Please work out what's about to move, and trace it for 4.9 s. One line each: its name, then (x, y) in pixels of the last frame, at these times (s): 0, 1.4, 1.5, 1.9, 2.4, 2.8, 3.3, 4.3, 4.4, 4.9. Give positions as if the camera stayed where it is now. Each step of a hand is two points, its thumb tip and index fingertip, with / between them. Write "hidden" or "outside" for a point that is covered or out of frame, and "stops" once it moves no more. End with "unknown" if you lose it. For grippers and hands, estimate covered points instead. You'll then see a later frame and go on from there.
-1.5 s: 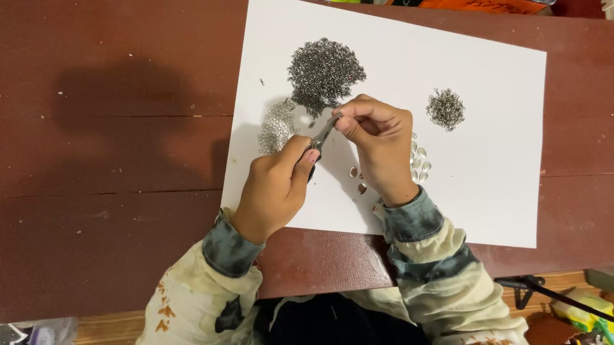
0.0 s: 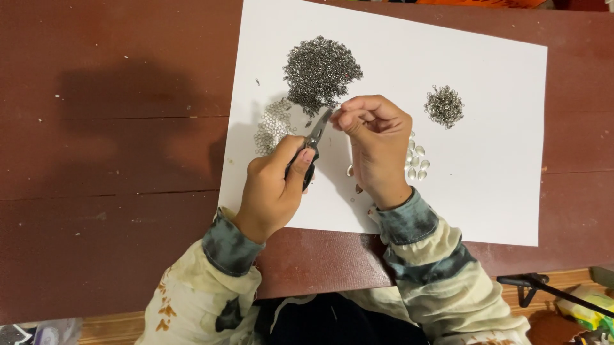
left hand: (302, 153)/(312, 161) (311, 155)/(322, 170) (313, 156)/(321, 173) (312, 158)/(307, 177) (302, 160)/(302, 147) (302, 163)/(306, 150) (305, 162)/(306, 162) (308, 163)/(304, 170) stops
right hand: (340, 113)/(344, 104) (345, 112)/(361, 81) (346, 112)/(364, 78) (340, 117)/(366, 70) (338, 117)/(362, 60) (339, 118)/(365, 58) (338, 120)/(364, 55) (339, 120)/(370, 50) stops

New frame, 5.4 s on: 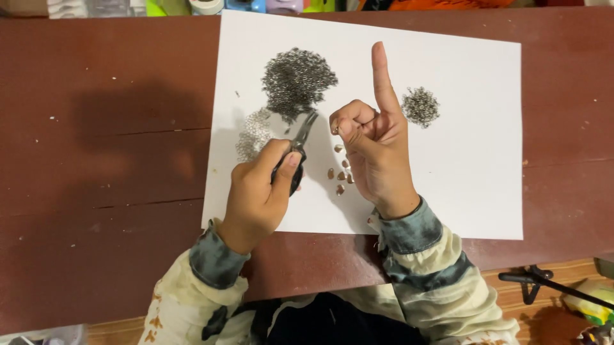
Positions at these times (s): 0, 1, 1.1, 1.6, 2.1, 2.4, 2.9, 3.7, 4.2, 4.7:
black-handled pliers: (296, 147) (363, 95) (320, 95) (227, 126) (228, 125) (232, 125) (279, 148) (292, 159) stops
small silver jump ring: hidden hidden hidden hidden hidden hidden (304, 115) (315, 126) stops
left hand: (292, 159)/(298, 164) (378, 105)/(372, 83) (336, 103)/(330, 92) (240, 124)/(244, 131) (239, 125)/(246, 134) (239, 126)/(247, 137) (278, 155)/(289, 156) (290, 167)/(298, 162) (294, 166)/(294, 158) (290, 170)/(296, 173)
right hand: (338, 125)/(380, 53) (397, 120)/(411, 88) (367, 129)/(372, 104) (292, 152)/(285, 144) (285, 147)/(284, 146) (289, 142)/(287, 141) (306, 123)/(304, 111) (315, 130)/(323, 109) (315, 132)/(327, 112) (312, 134)/(316, 125)

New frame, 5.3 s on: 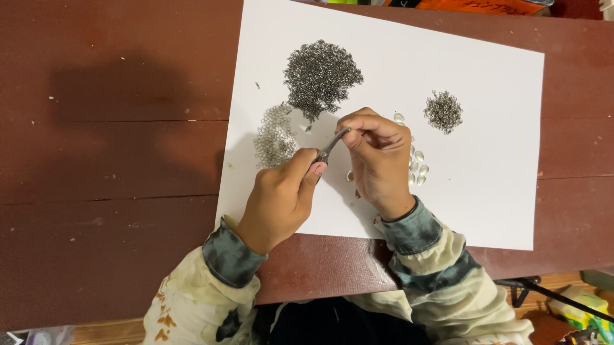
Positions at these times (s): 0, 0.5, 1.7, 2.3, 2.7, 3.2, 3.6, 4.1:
black-handled pliers: (320, 157) (320, 156) (319, 158) (317, 158) (285, 139) (281, 134) (281, 134) (285, 137)
small silver jump ring: (348, 128) (347, 129) (347, 128) (343, 129) (297, 103) (294, 96) (293, 96) (300, 100)
small dark metal clasp: (308, 127) (308, 127) (308, 127) (308, 127) (308, 127) (313, 120) (317, 115) (325, 109)
left hand: (317, 166)/(320, 164) (317, 166)/(319, 169) (315, 164)/(318, 173) (313, 165)/(317, 177) (281, 144)/(289, 158) (277, 139)/(285, 153) (276, 140)/(285, 154) (281, 144)/(287, 157)
right hand: (342, 129)/(342, 125) (340, 132)/(342, 124) (342, 130)/(338, 124) (337, 133)/(335, 127) (312, 125)/(315, 110) (304, 122)/(307, 121) (321, 110)/(318, 114) (321, 103)/(325, 105)

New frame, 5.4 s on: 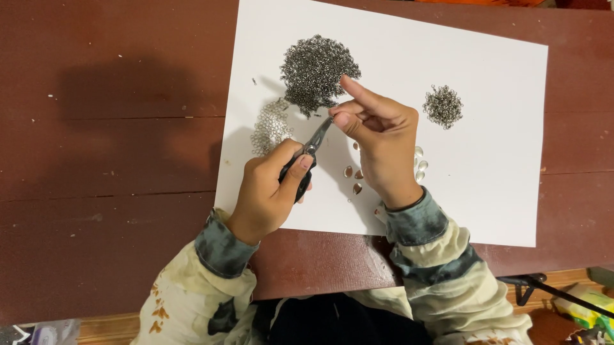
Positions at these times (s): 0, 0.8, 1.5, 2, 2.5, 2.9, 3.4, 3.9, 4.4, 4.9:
black-handled pliers: (308, 150) (307, 151) (308, 157) (308, 152) (307, 156) (308, 154) (282, 138) (250, 121) (247, 118) (253, 117)
small silver jump ring: (332, 117) (331, 117) (337, 127) (339, 130) (337, 125) (338, 124) (335, 118) hidden hidden hidden
small dark metal clasp: (333, 116) (332, 116) (339, 126) (341, 129) (339, 124) (339, 123) (336, 119) hidden hidden hidden
left hand: (304, 155)/(310, 173) (307, 158)/(306, 172) (309, 163)/(307, 177) (304, 161)/(301, 155) (305, 164)/(301, 176) (304, 164)/(299, 176) (274, 146)/(284, 152) (247, 128)/(262, 131) (246, 126)/(260, 129) (242, 127)/(256, 134)
right hand: (332, 115)/(347, 78) (331, 118)/(387, 47) (334, 125)/(365, 52) (337, 128)/(359, 51) (334, 126)/(355, 51) (334, 125)/(359, 50) (333, 114)/(333, 91) (311, 129)/(314, 131) (300, 128)/(296, 126) (295, 124)/(295, 129)

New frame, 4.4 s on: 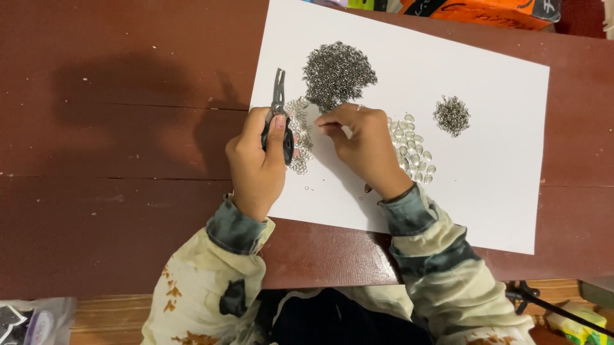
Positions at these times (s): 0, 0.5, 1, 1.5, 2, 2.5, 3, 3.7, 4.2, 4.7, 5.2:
black-handled pliers: (276, 111) (281, 111) (297, 122) (326, 143) (326, 143) (329, 145) (330, 147) stops
left hand: (275, 118)/(286, 123) (272, 119)/(283, 127) (294, 130)/(299, 136) (323, 149)/(326, 146) (325, 151)/(324, 146) (326, 153)/(327, 157) (325, 150)/(331, 164) (328, 152)/(330, 159) (330, 156)/(331, 161) (325, 153)/(328, 164) (326, 155)/(329, 168)
right hand: (320, 126)/(317, 123) (314, 123)/(313, 127) (330, 107)/(331, 111) (352, 107)/(352, 113) (354, 112)/(354, 115) (357, 112)/(356, 110) (356, 117)/(359, 109) (354, 120)/(354, 115) (355, 122)/(351, 121) (363, 122)/(366, 112) (359, 123)/(369, 107)

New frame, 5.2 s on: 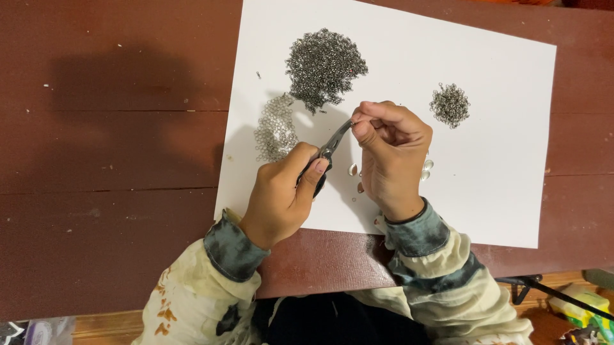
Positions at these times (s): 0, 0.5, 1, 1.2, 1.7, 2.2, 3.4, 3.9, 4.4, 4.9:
black-handled pliers: (324, 153) (325, 157) (320, 156) (321, 157) (324, 160) (322, 163) (322, 161) (322, 164) (317, 156) (442, 141)
small silver jump ring: (352, 122) (356, 127) (358, 135) (357, 138) (359, 137) (356, 136) (356, 136) (355, 136) (351, 134) hidden
left hand: (318, 159)/(322, 172) (324, 167)/(320, 176) (313, 161)/(309, 153) (314, 165)/(314, 155) (320, 172)/(319, 166) (319, 173)/(311, 179) (318, 173)/(313, 173) (319, 173)/(312, 181) (314, 170)/(317, 162) (444, 152)/(445, 151)
right hand: (354, 120)/(365, 102) (350, 128)/(367, 63) (355, 130)/(364, 67) (356, 131)/(365, 64) (356, 131)/(370, 61) (355, 133)/(367, 63) (354, 133)/(370, 60) (353, 134)/(372, 59) (353, 133)/(382, 58) (448, 133)/(512, 64)

